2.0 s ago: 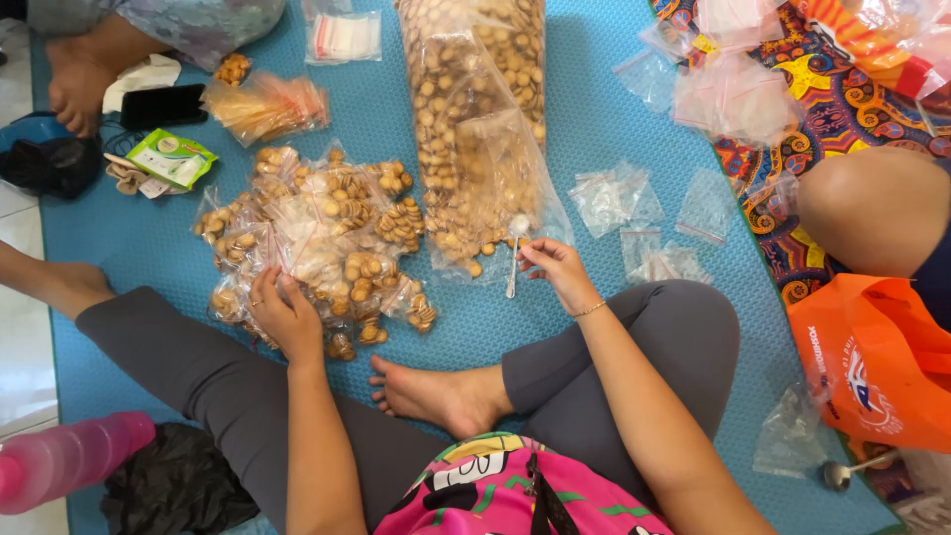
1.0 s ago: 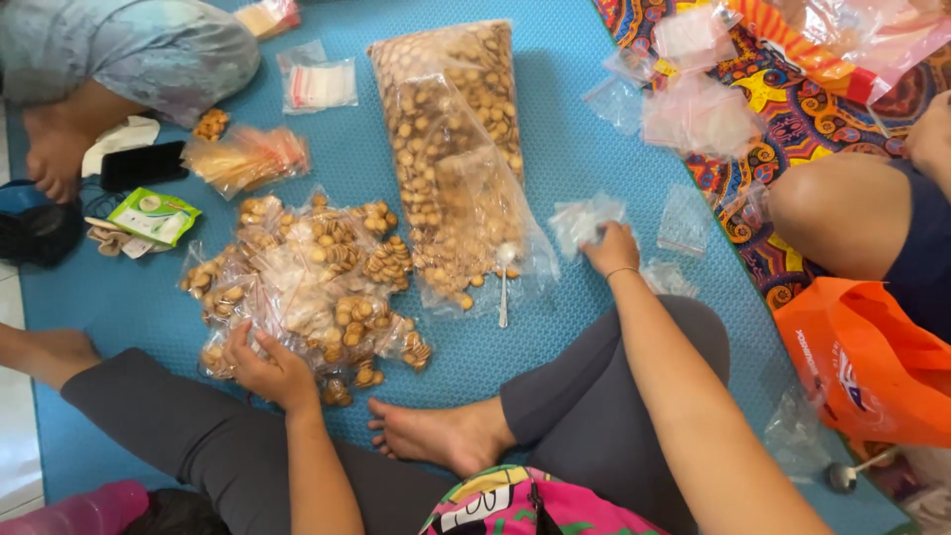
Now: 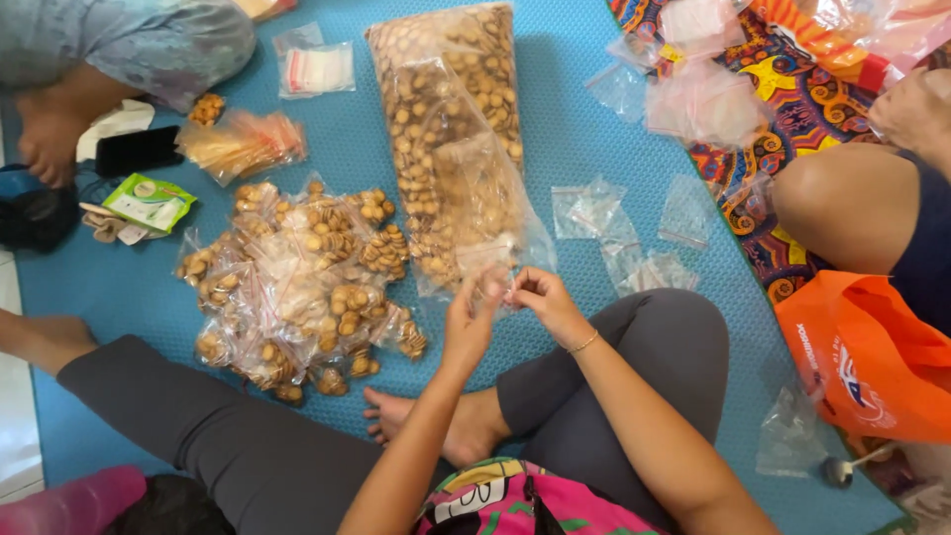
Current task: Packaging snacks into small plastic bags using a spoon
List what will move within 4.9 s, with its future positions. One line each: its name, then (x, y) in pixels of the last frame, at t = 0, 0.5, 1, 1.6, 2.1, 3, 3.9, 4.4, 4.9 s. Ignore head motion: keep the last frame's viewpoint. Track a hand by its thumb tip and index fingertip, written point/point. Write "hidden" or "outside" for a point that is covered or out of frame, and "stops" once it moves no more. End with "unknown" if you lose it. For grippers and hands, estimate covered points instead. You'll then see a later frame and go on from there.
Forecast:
metal spoon: (505, 253) (505, 253) (505, 253) (505, 253) (500, 260) (507, 260) (515, 282) (537, 279) (525, 269)
small clear zip bag: (490, 273) (493, 294) (503, 309) (495, 307) (489, 307) (505, 299) (499, 300) (490, 298) (481, 296)
left hand: (500, 286)/(495, 264) (494, 302)/(485, 295) (507, 314)/(512, 293) (501, 311)/(498, 295) (501, 308)/(498, 288) (518, 301)/(509, 276) (509, 302)/(501, 276) (504, 298)/(495, 278) (494, 294)/(481, 275)
right hand: (508, 296)/(511, 291) (510, 292)/(500, 275) (518, 329)/(504, 318) (520, 293)/(509, 289) (507, 301)/(505, 291) (520, 271)/(511, 268) (522, 279)/(515, 278) (546, 271)/(548, 277) (546, 268)/(533, 264)

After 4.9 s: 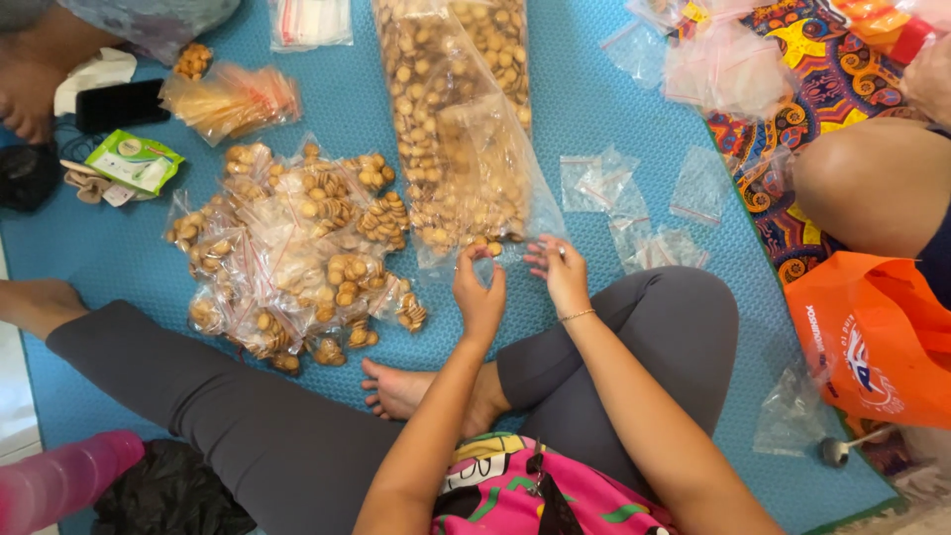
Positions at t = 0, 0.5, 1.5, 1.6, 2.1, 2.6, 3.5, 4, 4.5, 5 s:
metal spoon: (535, 242) (522, 240) (532, 231) (541, 232) (530, 249) (520, 251) (519, 243) (546, 233) (535, 244) (515, 251)
small clear zip bag: (484, 269) (486, 264) (483, 249) (482, 248) (480, 257) (477, 258) (483, 253) (483, 263) stops
left hand: (497, 267)/(485, 247) (501, 263)/(489, 247) (497, 245)/(479, 233) (497, 247)/(474, 232) (494, 251)/(478, 239) (495, 252)/(478, 243) (502, 247)/(481, 233) (499, 261)/(486, 249) stops
right hand: (552, 242)/(539, 237) (553, 243)/(540, 239) (556, 235)/(544, 237) (573, 229)/(560, 235) (564, 237)/(551, 246) (551, 241)/(534, 245) (542, 242)/(530, 247) (561, 231)/(556, 236) (567, 234)/(552, 243) (542, 242)/(524, 242)

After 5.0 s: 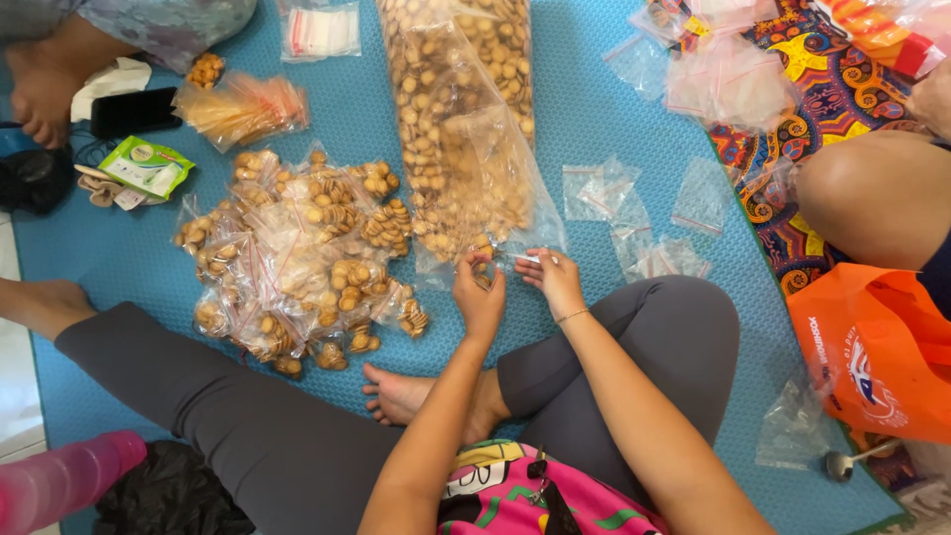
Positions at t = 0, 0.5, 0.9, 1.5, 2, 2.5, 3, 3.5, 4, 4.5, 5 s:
metal spoon: (517, 257) (522, 250) (538, 250) (531, 241) (517, 244) (501, 248) stops
small clear zip bag: (483, 272) (483, 270) (485, 266) (484, 263) (494, 282) (501, 281) (511, 277) (510, 273) (512, 267) (477, 277) (216, 294)
left hand: (500, 269)/(486, 255) (498, 271)/(485, 255) (503, 264)/(486, 249) (506, 262)/(483, 241) (492, 262)/(492, 254) (499, 259)/(499, 256) (504, 260)/(504, 257) (495, 254)/(500, 254) (501, 250)/(504, 250) (469, 266)/(477, 267) (214, 268)/(213, 276)
right hand: (544, 248)/(527, 249) (558, 246)/(541, 245) (580, 241)/(560, 249) (555, 244)/(540, 241) (521, 276)/(511, 259) (508, 262)/(507, 256) (508, 256)/(511, 252) (516, 248)/(517, 247) (520, 247)/(521, 250) (522, 251)/(523, 251) (528, 242)/(529, 245)

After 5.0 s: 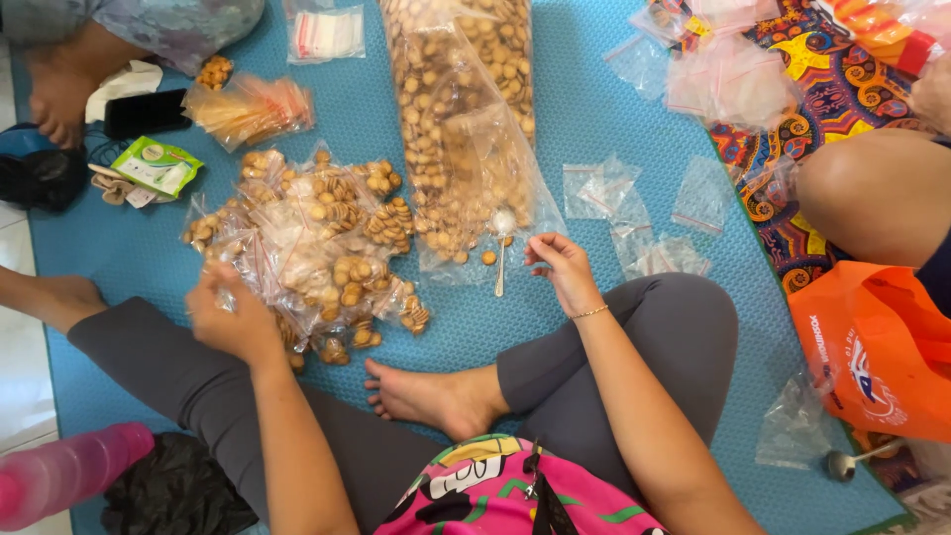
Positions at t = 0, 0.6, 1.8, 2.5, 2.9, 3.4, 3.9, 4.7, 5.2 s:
small clear zip bag: (224, 288) (259, 282) hidden hidden hidden hidden hidden hidden hidden
small clear zip bag: (606, 187) (606, 187) (497, 252) (497, 294) (503, 302) (503, 304) (504, 300) (517, 293) (515, 297)
left hand: (222, 263)/(222, 270) (271, 276)/(259, 272) (492, 286)/(491, 271) (497, 287)/(501, 287) (505, 294)/(498, 307) (513, 296)/(505, 309) (515, 302)/(503, 319) (531, 299)/(528, 275) (527, 301)/(521, 275)
right hand: (531, 239)/(531, 242) (584, 209)/(586, 217) (509, 298)/(503, 277) (505, 300)/(504, 293) (515, 294)/(511, 286) (500, 322)/(493, 279) (509, 304)/(492, 280) (512, 289)/(512, 297) (515, 283)/(514, 290)

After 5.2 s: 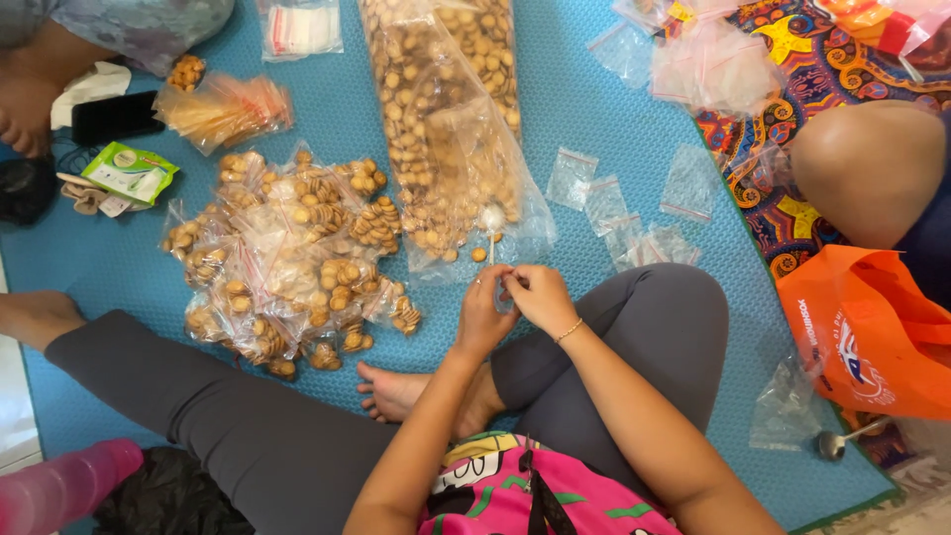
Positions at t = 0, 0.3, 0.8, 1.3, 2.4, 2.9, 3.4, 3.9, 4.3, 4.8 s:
metal spoon: (492, 241) (492, 241) (491, 227) hidden (513, 242) (510, 252) (515, 237) (513, 240) (527, 233) (524, 248)
small clear zip bag: (505, 293) (486, 290) (481, 306) (489, 307) (483, 304) (473, 282) (468, 276) (468, 277) (470, 277) (476, 273)
left hand: (517, 297)/(510, 271) (499, 292)/(490, 273) (489, 300)/(484, 287) (495, 300)/(494, 289) (489, 296)/(486, 285) (483, 275)/(474, 262) (480, 274)/(471, 260) (479, 275)/(469, 259) (483, 271)/(469, 255) (496, 269)/(475, 249)
right hand: (504, 279)/(504, 286) (508, 261)/(503, 264) (492, 266)/(493, 246) (493, 208)/(490, 183) (537, 257)/(532, 258) (526, 261)/(518, 257) (530, 236)/(526, 231) (533, 237)/(521, 236) (552, 227)/(537, 229) (547, 227)/(535, 239)

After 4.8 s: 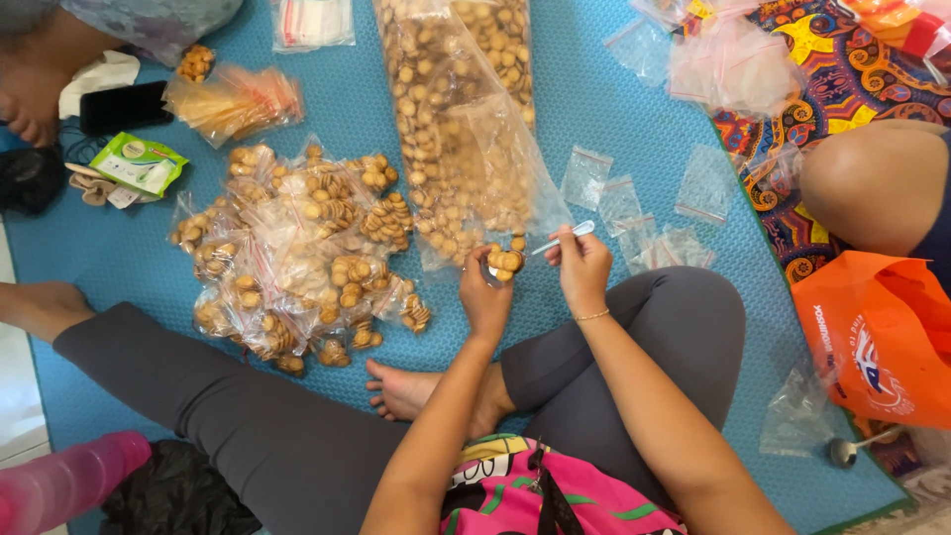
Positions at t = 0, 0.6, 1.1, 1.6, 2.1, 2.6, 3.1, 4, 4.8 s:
metal spoon: (541, 248) (551, 235) (534, 245) (513, 247) (532, 234) (531, 253) (529, 216) (543, 246) (525, 242)
right hand: (564, 227)/(551, 239) (578, 223)/(565, 227) (553, 234)/(548, 241) (533, 239)/(519, 236) (556, 229)/(542, 228) (552, 239)/(540, 251) (543, 230)/(532, 220) (555, 236)/(549, 244) (548, 238)/(534, 237)

